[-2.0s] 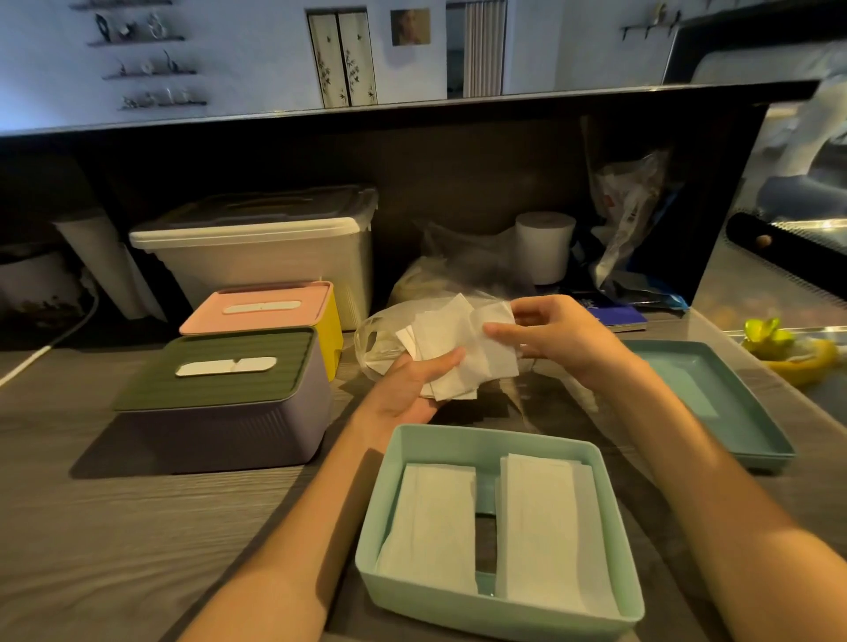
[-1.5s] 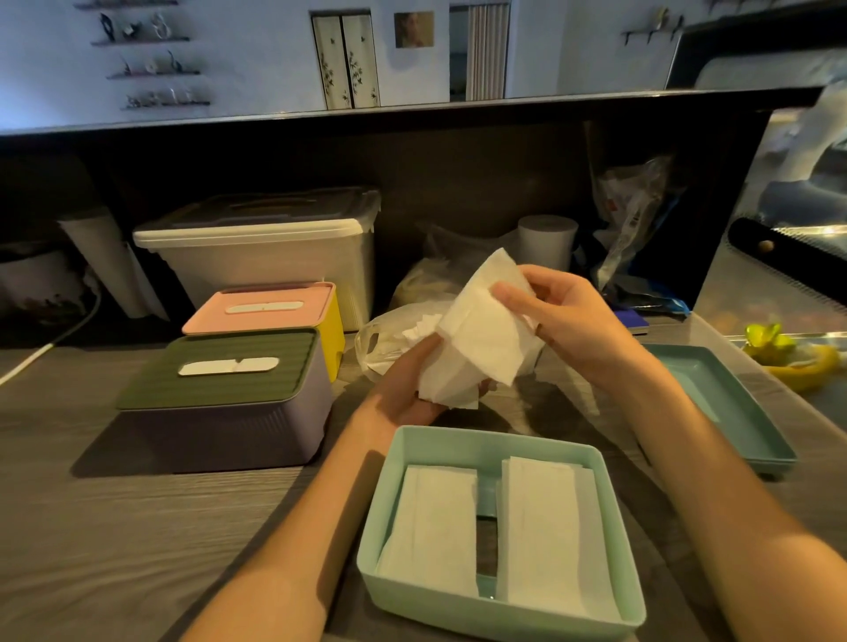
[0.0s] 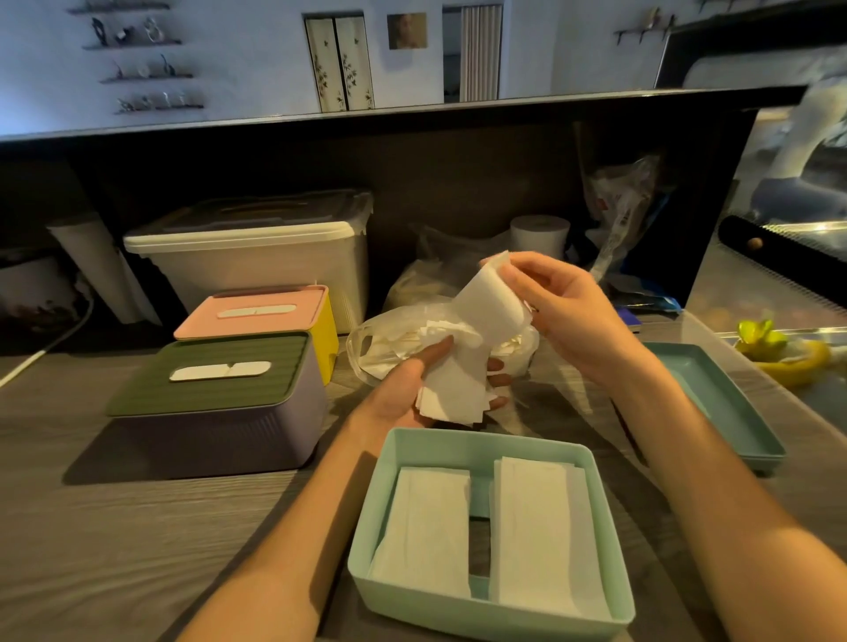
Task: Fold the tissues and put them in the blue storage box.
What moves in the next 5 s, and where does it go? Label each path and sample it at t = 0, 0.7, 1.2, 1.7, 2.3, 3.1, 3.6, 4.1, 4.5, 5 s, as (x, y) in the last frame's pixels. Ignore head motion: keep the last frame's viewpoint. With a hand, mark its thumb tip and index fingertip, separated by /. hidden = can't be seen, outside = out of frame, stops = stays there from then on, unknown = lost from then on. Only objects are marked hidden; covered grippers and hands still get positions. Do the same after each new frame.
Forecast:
stack of white tissues: (463, 357) (452, 365) (456, 372) (455, 376) (453, 376) (451, 367) (452, 370) (447, 358) (435, 480) (420, 512)
left hand: (460, 345)/(482, 358) (471, 365)/(459, 345) (462, 349)/(453, 350) (430, 327)/(440, 342) (437, 337)/(444, 341) (443, 378)/(439, 342) (444, 373)/(440, 349) (444, 372)/(439, 336) (378, 444)/(378, 437) (383, 455)/(370, 444)
right hand: (503, 273)/(485, 265) (467, 350)/(462, 310) (476, 386)/(465, 323) (468, 389)/(463, 328) (466, 393)/(452, 332) (470, 374)/(471, 318) (487, 368)/(481, 347) (458, 350)/(447, 353) (451, 465)/(438, 462) (419, 502)/(443, 504)

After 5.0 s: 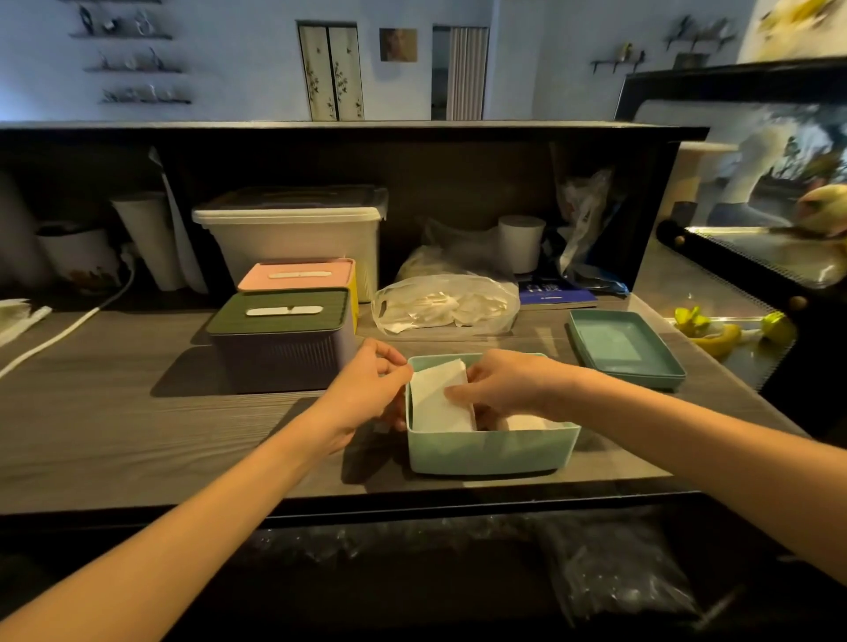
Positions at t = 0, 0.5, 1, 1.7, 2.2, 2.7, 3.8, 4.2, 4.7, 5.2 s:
stack of white tissues: hidden hidden (454, 307) (454, 307) (455, 293) (478, 261) (472, 290) (463, 307) (452, 301) (457, 298)
translucent plastic tissue bag: (445, 306) (445, 306) (445, 306) (451, 298) (446, 291) (422, 289) (424, 271) stops
left hand: (413, 364)/(402, 361) (419, 365)/(407, 359) (426, 304)/(437, 312) (427, 296)/(440, 291) (424, 298)/(432, 294) (433, 276)/(444, 292) (450, 293)/(449, 293) (456, 293)/(452, 286) (444, 297)/(445, 296) (447, 300)/(436, 291)
right hand: (440, 391)/(453, 401) (456, 380)/(470, 399) (487, 310)/(479, 302) (484, 320)/(485, 294) (483, 299)/(473, 285) (499, 254)/(486, 253) (506, 240)/(509, 225) (467, 298)/(481, 275) (474, 298)/(465, 288) (477, 278)/(475, 275)

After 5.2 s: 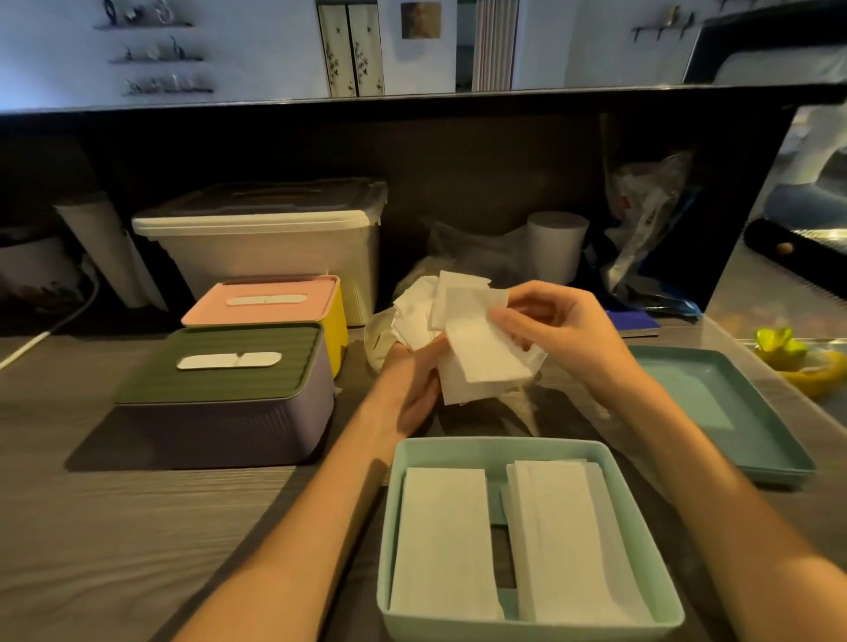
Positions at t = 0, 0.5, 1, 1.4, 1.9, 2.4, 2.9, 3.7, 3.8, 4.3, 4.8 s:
stack of white tissues: (470, 338) (478, 342) (488, 344) (494, 348) (498, 356) (487, 355) (509, 342) (488, 328) (485, 332) (484, 342) (468, 378)
left hand: (456, 336)/(444, 320) (485, 354)/(468, 315) (483, 356)/(475, 328) (457, 351)/(469, 335) (495, 368)/(496, 341) (496, 366)/(487, 332) (499, 374)/(491, 365) (459, 322)/(475, 325) (453, 318)/(478, 322) (456, 319)/(483, 335) (459, 303)/(507, 342)
right hand: (498, 313)/(494, 307) (510, 296)/(527, 289) (549, 270)/(562, 252) (534, 297)/(507, 277) (538, 277)/(537, 272) (510, 294)/(519, 284) (539, 271)/(540, 265) (503, 289)/(495, 293) (496, 295)/(490, 298) (513, 289)/(506, 284) (473, 347)/(472, 318)

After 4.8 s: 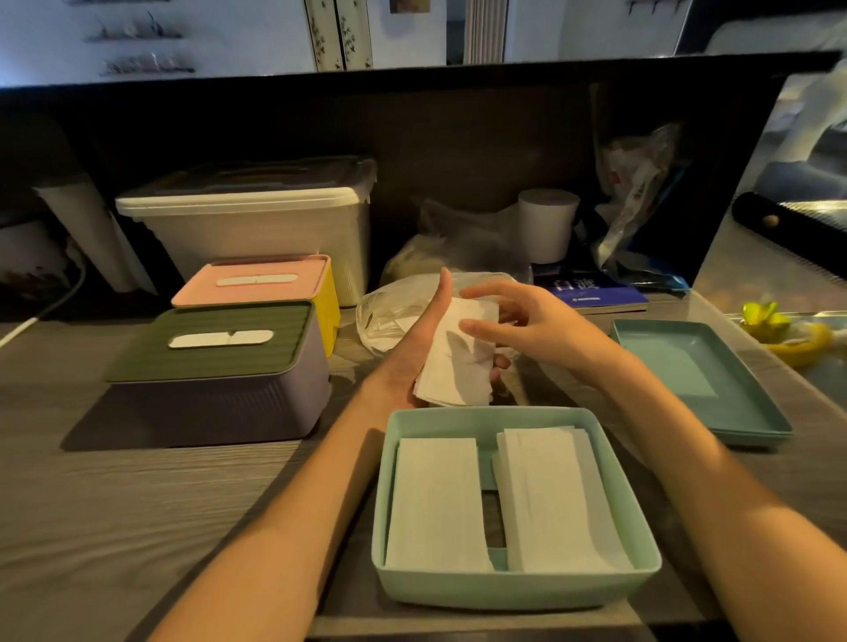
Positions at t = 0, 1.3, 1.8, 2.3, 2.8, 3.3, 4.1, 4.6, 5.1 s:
stack of white tissues: (459, 352) (459, 353) (460, 358) (460, 354) (464, 355) (464, 351) (469, 376) (442, 484) (424, 495)
left hand: (449, 279)/(497, 317) (440, 318)/(438, 313) (436, 317)/(436, 315) (463, 347)/(454, 325) (458, 351)/(453, 327) (460, 348)/(457, 325) (460, 378)/(448, 359) (448, 515)/(401, 438) (427, 539)/(424, 445)
right hand: (463, 322)/(463, 294) (469, 377)/(457, 316) (476, 373)/(458, 312) (484, 359)/(478, 302) (462, 396)/(476, 292) (483, 347)/(481, 297) (493, 339)/(484, 341) (460, 435)/(465, 401) (425, 460)/(458, 401)

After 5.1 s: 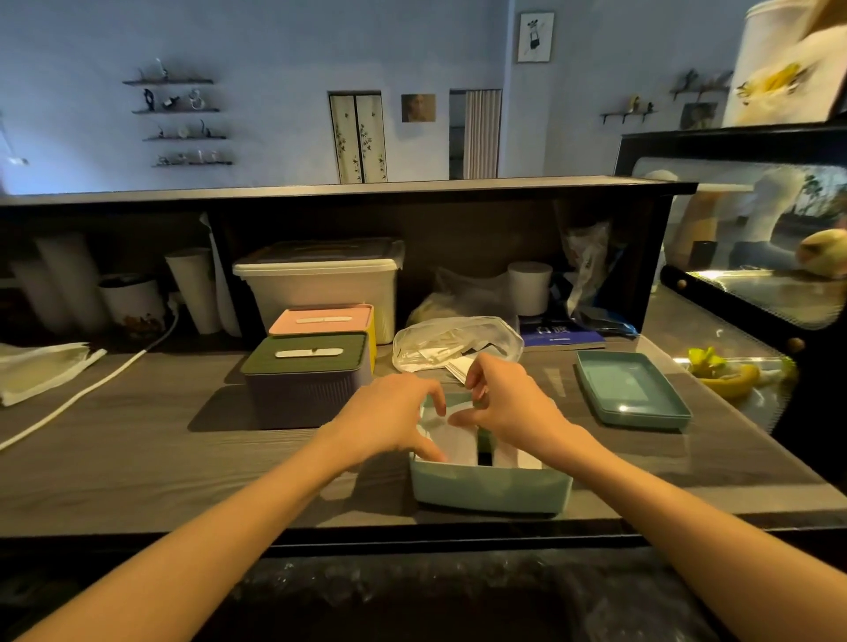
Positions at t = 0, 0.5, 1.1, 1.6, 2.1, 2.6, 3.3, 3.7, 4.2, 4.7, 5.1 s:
small stack of white tissues: (461, 367) (461, 367) (459, 344) (414, 333) (402, 342) (418, 346) (450, 357) (416, 346) (397, 345) (398, 346) (409, 342)
translucent plastic tissue bag: (454, 343) (454, 343) (454, 343) (454, 343) (454, 343) (454, 343) (454, 343) (454, 343) (449, 329) (451, 323) (453, 335)
left hand: (450, 458)/(446, 409) (441, 357)/(439, 356) (450, 335)/(443, 338) (421, 335)/(409, 327) (400, 327)/(408, 328) (405, 319)/(427, 332) (445, 323)/(471, 345) (429, 339)/(424, 340) (398, 337)/(402, 334) (401, 337)/(405, 337) (414, 332)/(416, 336)
right hand: (446, 423)/(467, 387) (477, 364)/(478, 354) (475, 355)/(472, 344) (465, 361)/(450, 357) (448, 357)/(441, 353) (470, 331)/(461, 333) (461, 340)/(458, 329) (460, 356)/(451, 345) (437, 354)/(420, 343) (459, 342)/(456, 336) (470, 331)/(468, 323)

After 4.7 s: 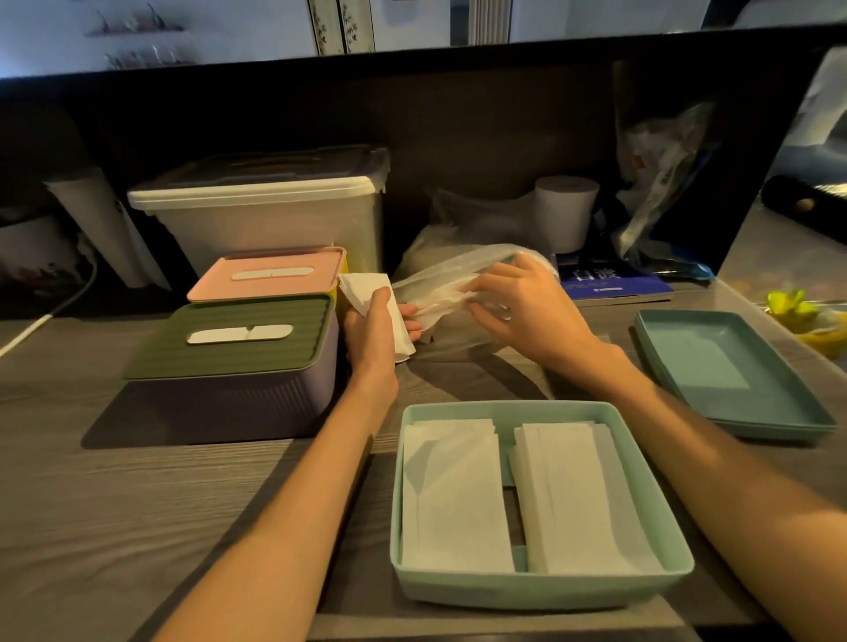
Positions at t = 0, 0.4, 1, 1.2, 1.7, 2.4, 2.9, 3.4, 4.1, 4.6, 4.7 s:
small stack of white tissues: (380, 314) (395, 310) (424, 317) (443, 336) (432, 323) (417, 304) (416, 312) (396, 264) (400, 290) (423, 317) (426, 319)
loose bunch of white tissues: (470, 291) (472, 286) (502, 276) (501, 320) (505, 304) (510, 316) (517, 270) (535, 295) (559, 278) (532, 282) (525, 284)
translucent plastic tissue bag: (461, 285) (467, 305) (507, 336) stops
left hand: (386, 295)/(392, 294) (405, 288)/(409, 293) (425, 280)/(436, 291) (442, 299)/(473, 305) (421, 270)/(458, 278) (451, 295)/(439, 277) (433, 282)/(438, 272) (451, 264)/(424, 251) (440, 277)/(418, 260) (437, 283)/(433, 289) (435, 289)/(436, 298)
right hand: (470, 302)/(466, 293) (488, 289)/(485, 275) (527, 232)/(508, 232) (496, 271)/(478, 274) (500, 284)/(515, 262) (473, 313)/(498, 289) (516, 257)/(518, 248) (505, 269)/(507, 278) (513, 254)/(508, 239) (501, 262)/(506, 242) (493, 270)/(500, 254)

